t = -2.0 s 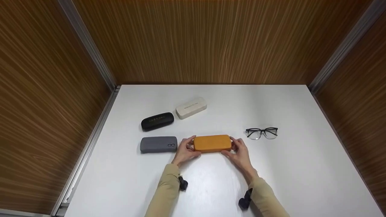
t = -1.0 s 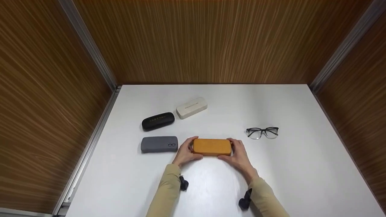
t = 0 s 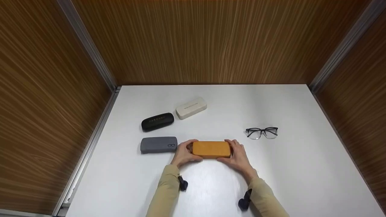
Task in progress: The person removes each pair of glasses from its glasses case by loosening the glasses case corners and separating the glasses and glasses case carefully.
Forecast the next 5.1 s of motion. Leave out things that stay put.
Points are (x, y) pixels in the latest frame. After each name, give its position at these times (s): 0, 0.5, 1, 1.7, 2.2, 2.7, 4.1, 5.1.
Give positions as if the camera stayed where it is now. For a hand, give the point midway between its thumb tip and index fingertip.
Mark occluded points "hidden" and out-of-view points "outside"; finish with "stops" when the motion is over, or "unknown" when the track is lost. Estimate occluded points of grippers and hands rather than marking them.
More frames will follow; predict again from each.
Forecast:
left hand: (204, 148) (204, 148) (204, 148) (203, 145) (203, 140) stops

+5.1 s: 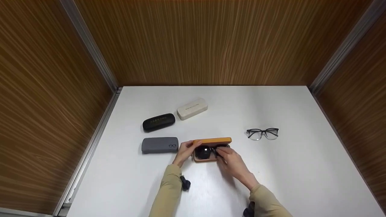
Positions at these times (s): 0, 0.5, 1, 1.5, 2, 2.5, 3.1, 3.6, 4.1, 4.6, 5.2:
black sunglasses: (212, 151) (212, 151) (211, 151) (211, 151) (211, 151) (212, 152) (216, 153) (231, 149) (249, 147) (259, 146) (264, 147)
right hand: (220, 152) (216, 150) (215, 148) (215, 147) (216, 147) (217, 148) (221, 150) (235, 146) (254, 144) (264, 143) (268, 143)

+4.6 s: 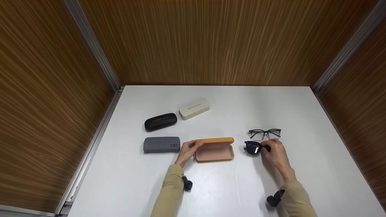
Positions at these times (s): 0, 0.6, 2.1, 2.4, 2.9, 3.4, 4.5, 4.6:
black sunglasses: (261, 147) (266, 147) stops
right hand: (266, 144) (271, 144) (267, 143) (257, 144) (238, 150) (231, 148) stops

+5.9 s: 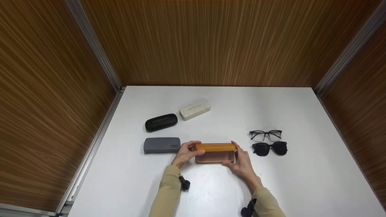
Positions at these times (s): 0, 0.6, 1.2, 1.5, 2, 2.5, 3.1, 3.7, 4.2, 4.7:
orange glasses case: (215, 153) (216, 153) (216, 153) (216, 153) (216, 153) (216, 154) (215, 154) (215, 154) (215, 155) (209, 161)
left hand: (206, 146) (206, 147) (206, 148) (206, 149) (206, 150) (207, 151) (207, 152) (208, 152) (207, 153) (199, 158)
right hand: (230, 151) (231, 151) (231, 151) (231, 151) (231, 151) (231, 152) (230, 152) (230, 152) (231, 154) (226, 160)

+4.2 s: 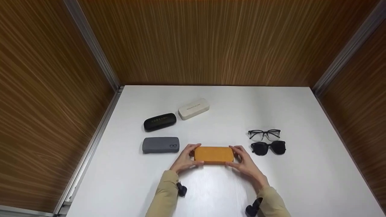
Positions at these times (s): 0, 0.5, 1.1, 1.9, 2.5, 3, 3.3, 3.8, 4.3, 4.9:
orange glasses case: (213, 155) (208, 160) (189, 162) (167, 162) (160, 160) (158, 159) stops
left hand: (205, 152) (198, 158) (178, 160) (157, 159) (150, 158) (148, 157) (147, 156) (145, 149) (154, 142) (188, 138)
right hand: (230, 153) (225, 159) (206, 162) (184, 161) (178, 158) (175, 157) (175, 156) (180, 156) (201, 150) (216, 141)

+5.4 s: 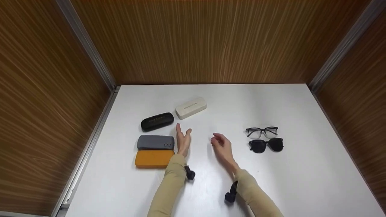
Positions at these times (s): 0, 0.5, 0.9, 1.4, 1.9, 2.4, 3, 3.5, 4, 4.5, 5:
cream glasses case: (191, 108) (191, 108) (191, 107) (194, 110) (197, 115) (204, 124) (206, 126) (208, 132) (211, 138) (212, 142) (212, 144)
left hand: (187, 124) (191, 116) (191, 114) (192, 116) (195, 122) (198, 129) (196, 128) (197, 134) (198, 140) (199, 144) (199, 145)
right hand: (216, 136) (217, 136) (217, 137) (219, 136) (223, 133) (224, 129) (225, 128) (229, 135) (231, 139) (232, 143) (231, 143)

